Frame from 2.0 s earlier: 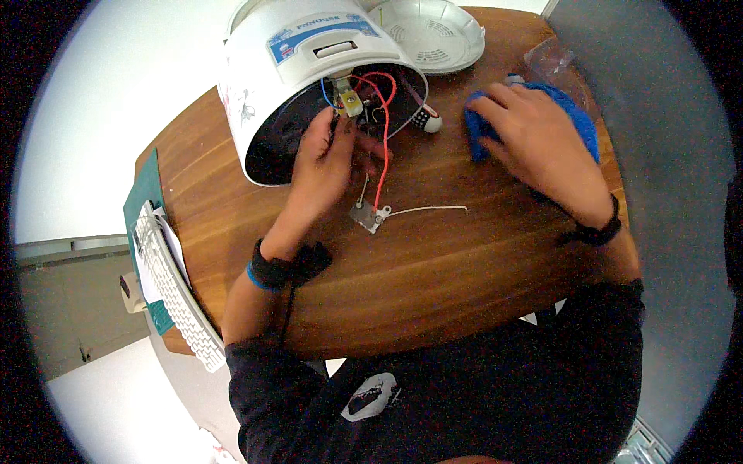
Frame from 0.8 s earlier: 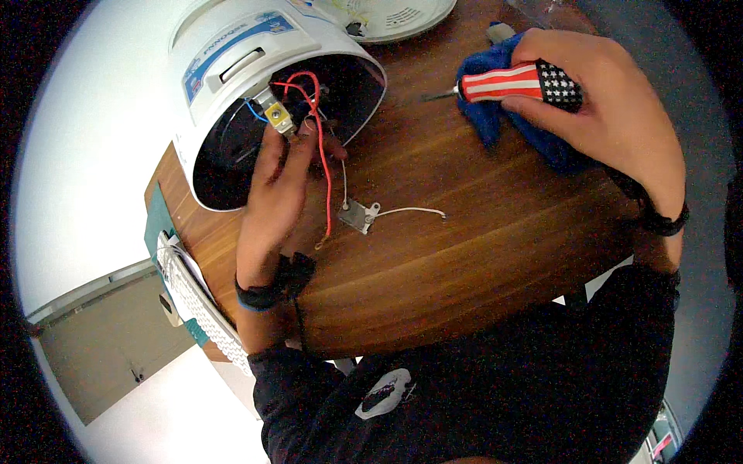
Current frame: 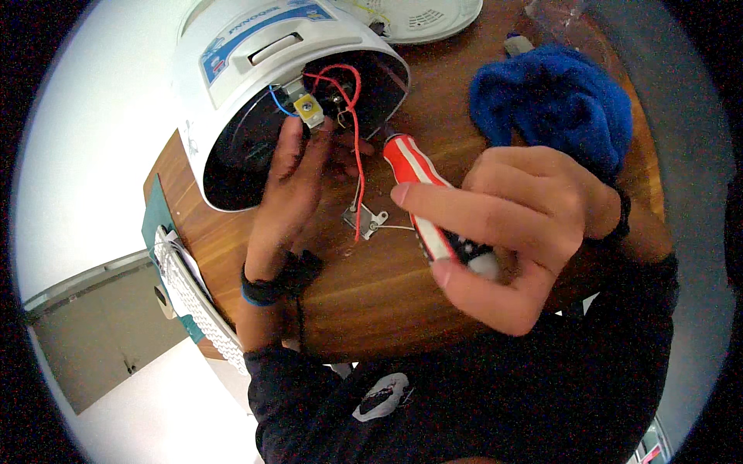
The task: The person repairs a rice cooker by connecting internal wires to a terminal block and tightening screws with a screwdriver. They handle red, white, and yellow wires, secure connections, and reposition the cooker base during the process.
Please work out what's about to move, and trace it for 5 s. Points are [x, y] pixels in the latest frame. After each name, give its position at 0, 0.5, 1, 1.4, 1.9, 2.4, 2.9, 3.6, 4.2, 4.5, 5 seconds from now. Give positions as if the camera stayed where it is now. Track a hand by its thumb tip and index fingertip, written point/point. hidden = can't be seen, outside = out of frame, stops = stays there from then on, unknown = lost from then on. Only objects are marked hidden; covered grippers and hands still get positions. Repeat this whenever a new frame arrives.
white rice cooker: [288, 90] [286, 86] [287, 85] [288, 83] [289, 84] [286, 86] [285, 81] [252, 111] [241, 118] [238, 121] [242, 126]
flag-patterned screwdriver: [423, 188] [405, 210] [399, 209] [407, 209] [401, 205] [398, 206] [407, 187] [426, 81] [404, 82] stops
left hand: [326, 124]/[337, 113] [326, 121]/[335, 109] [329, 118]/[338, 109] [329, 121]/[339, 112] [328, 115]/[339, 106] [326, 117]/[339, 110] [308, 110]/[333, 108] [321, 121]/[321, 100] [322, 123]/[311, 101] [322, 127]/[303, 101] [324, 128]/[300, 94]
right hand: [446, 237]/[442, 272] [423, 255]/[409, 324] [421, 252]/[404, 312] [427, 270]/[410, 309] [426, 251]/[404, 274] [422, 262]/[415, 257] [437, 220]/[440, 213] [477, 95]/[437, 48] [446, 91]/[418, 52] [437, 95]/[424, 58] [431, 93]/[426, 59]

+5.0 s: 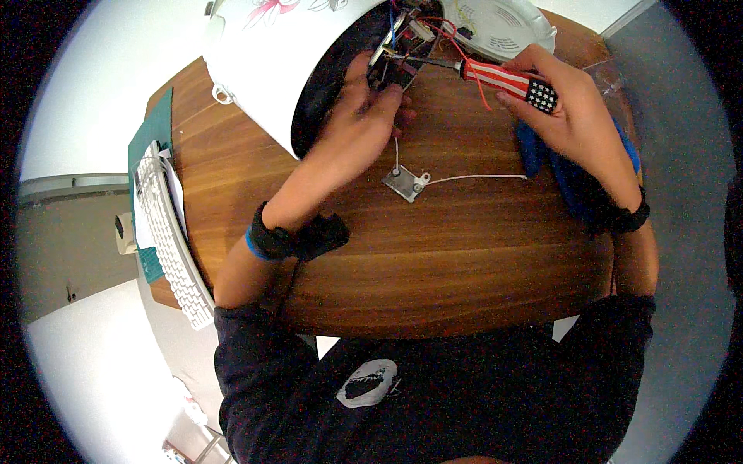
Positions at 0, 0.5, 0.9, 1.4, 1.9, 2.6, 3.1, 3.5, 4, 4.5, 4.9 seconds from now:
flag-patterned screwdriver: [495, 79] [491, 87] [482, 77] [480, 81] [475, 81] [476, 82] [471, 82] [468, 83] [479, 89] [473, 138] [472, 144]
right hand: [508, 98]/[515, 70] [500, 110]/[508, 83] [507, 96]/[509, 70] [493, 93]/[500, 84] [490, 99]/[498, 72] [490, 98]/[498, 73] [486, 93]/[487, 74] [483, 85]/[486, 99] [496, 94]/[498, 94] [490, 143]/[478, 114] [435, 95]/[425, 60]

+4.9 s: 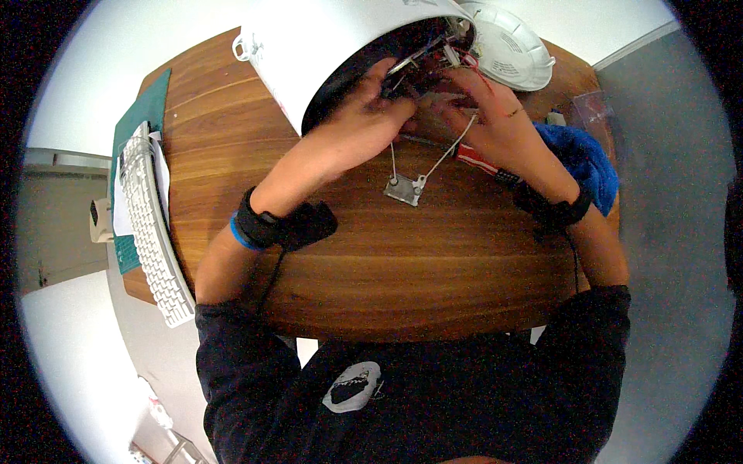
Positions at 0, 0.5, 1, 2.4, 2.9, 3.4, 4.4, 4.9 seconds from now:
white rice cooker: [346, 49] [352, 56] [362, 56] [361, 63] [364, 65] stops
flag-patterned screwdriver: [471, 157] [471, 157] [471, 157] [471, 157] [482, 149] [485, 131] [494, 141] [494, 141]
small metal plate with white wires: [404, 190] [404, 190] [404, 190] [404, 190] [404, 190] [404, 190] [404, 190] [396, 212]
left hand: [417, 100]/[394, 63] [418, 113]/[400, 73] [431, 123]/[397, 59] [435, 169]/[425, 105] [408, 165]/[388, 142] [403, 150]/[397, 129] [419, 191]/[427, 173] [420, 179]/[420, 152]
right hand: [443, 107]/[438, 73] [448, 114]/[440, 88] [444, 106]/[437, 86] [469, 149]/[448, 106] [510, 159]/[488, 138] [511, 142]/[494, 125] [523, 195]/[501, 174] [456, 187]/[430, 183]

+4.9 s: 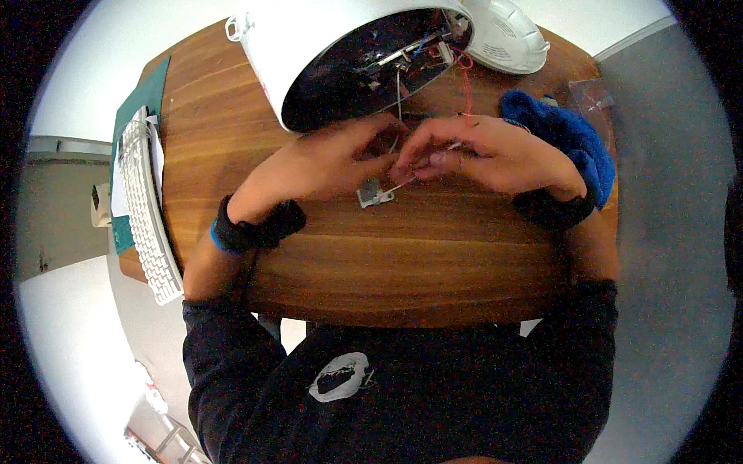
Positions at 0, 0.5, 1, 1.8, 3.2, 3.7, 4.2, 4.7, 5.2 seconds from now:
white rice cooker: [341, 46] [341, 46] [341, 46] [349, 53] [329, 12] [357, 39] [364, 54] [359, 48] [357, 46]
small metal plate with white wires: [374, 194] [470, 182] [449, 177] [437, 187] [449, 133] [427, 169] [437, 185] [440, 185] [430, 180]
red wire: [468, 90] [468, 90] [468, 90] [468, 90] [468, 90] [437, 73] [450, 86] [423, 108] [434, 89]
left hand: [397, 161]/[400, 134] [420, 216]/[448, 186] [399, 130]/[407, 117] [391, 121]/[400, 95] [348, 80]/[356, 60] [399, 131]/[393, 81] [418, 143]/[405, 96] [410, 143]/[391, 94] [404, 131]/[386, 89]
right hand: [431, 167]/[405, 164] [423, 124]/[396, 113] [415, 110]/[418, 107] [415, 113]/[407, 102] [488, 56]/[483, 23] [431, 116]/[413, 99] [442, 130]/[417, 112] [442, 116]/[424, 92] [436, 121]/[428, 117]

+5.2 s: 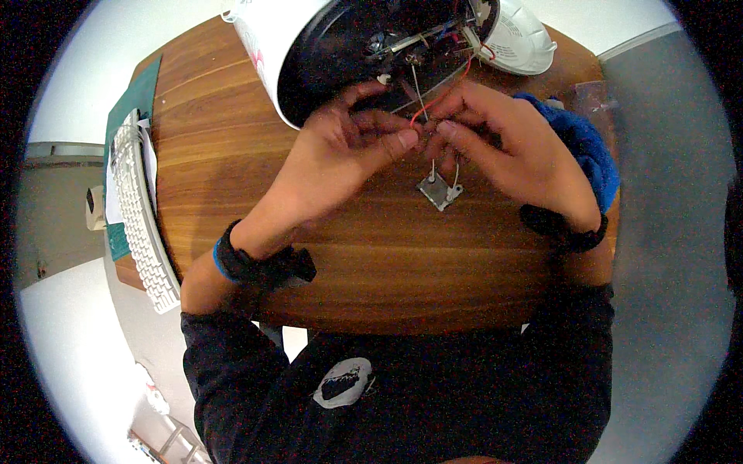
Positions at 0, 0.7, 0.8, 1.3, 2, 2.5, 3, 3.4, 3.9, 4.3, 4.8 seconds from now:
white rice cooker: [360, 46] [358, 53] [357, 53] [359, 49] [359, 49] [359, 49] [359, 49] [359, 49] [346, 22] [318, 25] [316, 37]
small metal plate with white wires: [439, 191] [421, 185] [421, 185] [421, 184] [426, 186] [427, 188] [434, 191] [434, 187] [429, 192] [420, 173] [418, 172]
red wire: [443, 95] [443, 86] [443, 86] [448, 89] [446, 93] [449, 93] [439, 96] [434, 86] [424, 91] [396, 71] [396, 75]
left hand: [410, 138]/[390, 91] [410, 129]/[395, 83] [409, 129]/[394, 82] [409, 135]/[403, 85] [410, 137]/[407, 91] [409, 142]/[403, 91] [403, 141]/[393, 92] [388, 130]/[381, 89] [388, 137]/[374, 96] [373, 118]/[351, 85] [376, 119]/[355, 81]
right hand: [444, 129]/[436, 123] [442, 136]/[438, 118] [443, 136]/[438, 117] [438, 141]/[435, 121] [434, 140]/[439, 118] [432, 135]/[433, 128] [422, 141]/[432, 133] [463, 132]/[465, 113] [449, 44]/[446, 8] [430, 43]/outside [589, 129]/[592, 121]

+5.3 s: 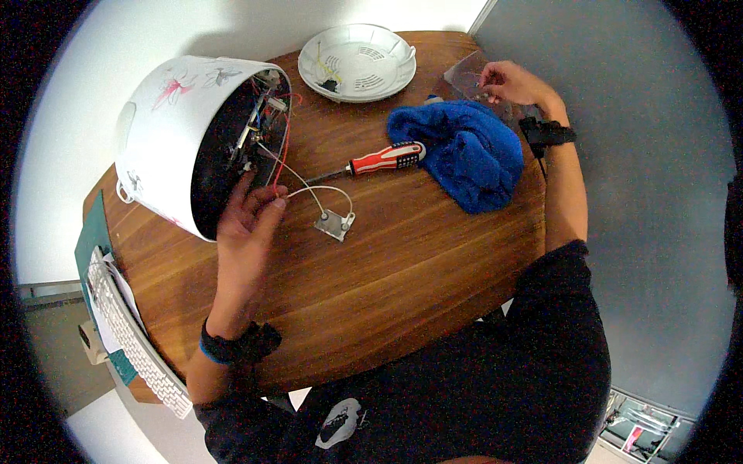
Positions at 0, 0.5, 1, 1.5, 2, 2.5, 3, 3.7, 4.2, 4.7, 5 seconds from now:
small metal plate with white wires: [334, 225] [332, 224] [327, 227] [325, 226] [320, 227] [319, 225] [315, 226] [322, 222] [330, 220] [325, 220] [324, 221]
red wire: [286, 148] [285, 146] [295, 144] [294, 138] [297, 141] [301, 144] [297, 144] [302, 134] stops
left hand: [279, 200]/[253, 172] [281, 204]/[271, 188] [292, 197]/[291, 191] [295, 192]/[280, 181] [298, 195]/[281, 185] [298, 195]/[282, 184] [296, 195]/[284, 184] [300, 198]/[287, 186] [299, 200]/[286, 185] [295, 199]/[273, 178] [304, 203]/[297, 171]
right hand: [483, 89]/[480, 86] [478, 86]/[474, 76] [479, 78]/[468, 71] [327, 184]/[305, 171] [318, 186]/[305, 172] [317, 189]/[308, 170] [313, 191]/[306, 167] [317, 175]/[315, 154] [313, 170]/[310, 154] [312, 171]/[305, 158] [310, 166]/[302, 155]

